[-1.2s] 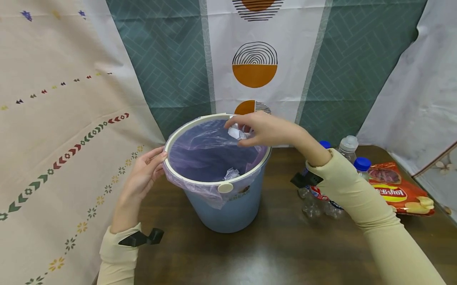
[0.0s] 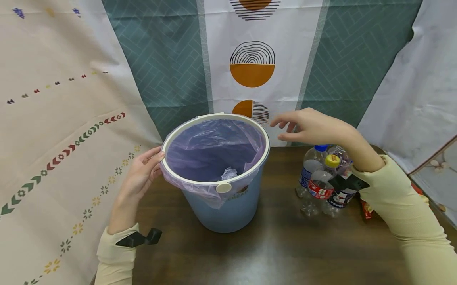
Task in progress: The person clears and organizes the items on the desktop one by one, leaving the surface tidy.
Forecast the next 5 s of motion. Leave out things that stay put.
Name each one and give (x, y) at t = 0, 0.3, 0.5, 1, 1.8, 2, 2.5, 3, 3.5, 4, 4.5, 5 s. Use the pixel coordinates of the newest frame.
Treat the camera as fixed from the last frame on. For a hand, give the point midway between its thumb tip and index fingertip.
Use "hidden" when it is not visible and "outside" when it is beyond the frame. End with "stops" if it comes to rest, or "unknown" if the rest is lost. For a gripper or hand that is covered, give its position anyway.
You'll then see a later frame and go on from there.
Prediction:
Coca-Cola bottle with yellow cap and red label: (321, 185) (321, 185) (321, 185) (321, 185) (319, 186) (316, 187) (313, 191) (312, 188) (308, 182) (309, 171) (308, 153) (310, 129)
right hand: (272, 133) (291, 139) (299, 146) (317, 164) (316, 169) (312, 173) (305, 182) (304, 177) (302, 172) (304, 158) (308, 137) (313, 111)

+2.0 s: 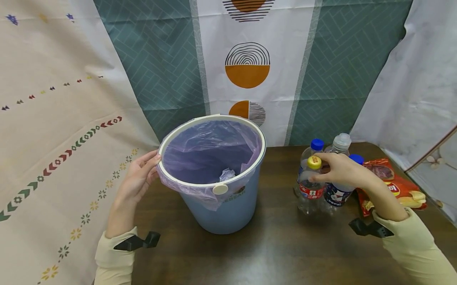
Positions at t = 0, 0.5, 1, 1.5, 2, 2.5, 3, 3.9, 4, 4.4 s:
Coca-Cola bottle with yellow cap and red label: (311, 186) (308, 190) (307, 187) (304, 181) (304, 170) (303, 152) (303, 129) (308, 91) (306, 87) (273, 93)
right hand: (308, 172) (302, 181) (301, 176) (298, 171) (300, 158) (303, 136) (307, 111) (320, 59) (319, 53) (280, 62)

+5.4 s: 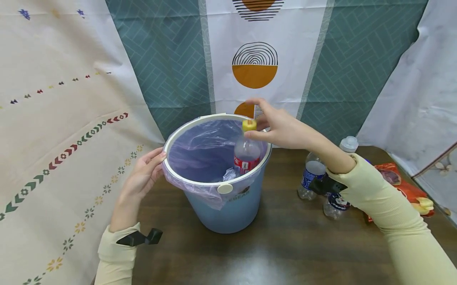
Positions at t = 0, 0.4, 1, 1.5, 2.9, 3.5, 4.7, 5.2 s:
Coca-Cola bottle with yellow cap and red label: (247, 158) (214, 176) stops
clear Pepsi bottle with blue cap: (313, 172) (313, 172) (313, 172) (313, 172) (313, 170) (310, 155) (295, 105) hidden
right hand: (243, 120) (251, 129) (276, 120) (293, 124) (315, 150) (312, 128) (310, 57) unknown

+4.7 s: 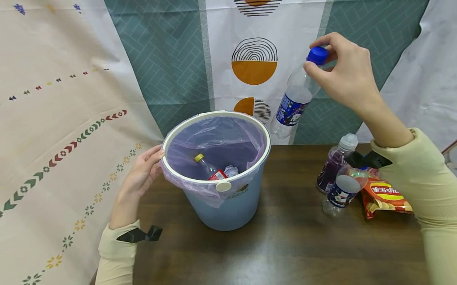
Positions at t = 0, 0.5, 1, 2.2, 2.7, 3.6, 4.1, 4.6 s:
clear Pepsi bottle with blue cap: (294, 101) hidden hidden (226, 162) stops

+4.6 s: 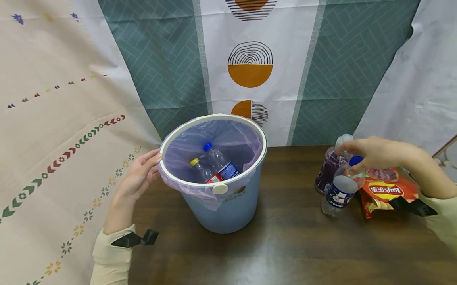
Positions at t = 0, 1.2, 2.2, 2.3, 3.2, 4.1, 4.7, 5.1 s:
clear Pepsi bottle with blue cap: (342, 188) (334, 180) (311, 158) (310, 156) (301, 142) (292, 116) (284, 97) (265, 102)
right hand: (338, 165) (339, 163) (319, 130) (318, 128) (309, 108) (300, 65) (301, 31) unknown

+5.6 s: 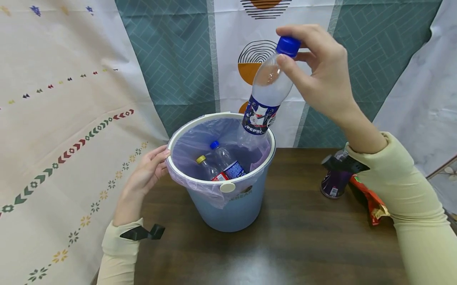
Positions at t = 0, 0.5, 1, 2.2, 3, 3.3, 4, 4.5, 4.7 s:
clear Pepsi bottle with blue cap: (264, 105) (255, 136) (246, 156) stops
purple drink bottle with white cap: (338, 176) (338, 176) (338, 176) (338, 176) (338, 176) (338, 176) (346, 168) (343, 167) (342, 162)
right hand: (277, 45) (253, 94) (254, 119) (311, 126) (329, 142) (337, 143) (343, 151) (342, 146) (338, 141)

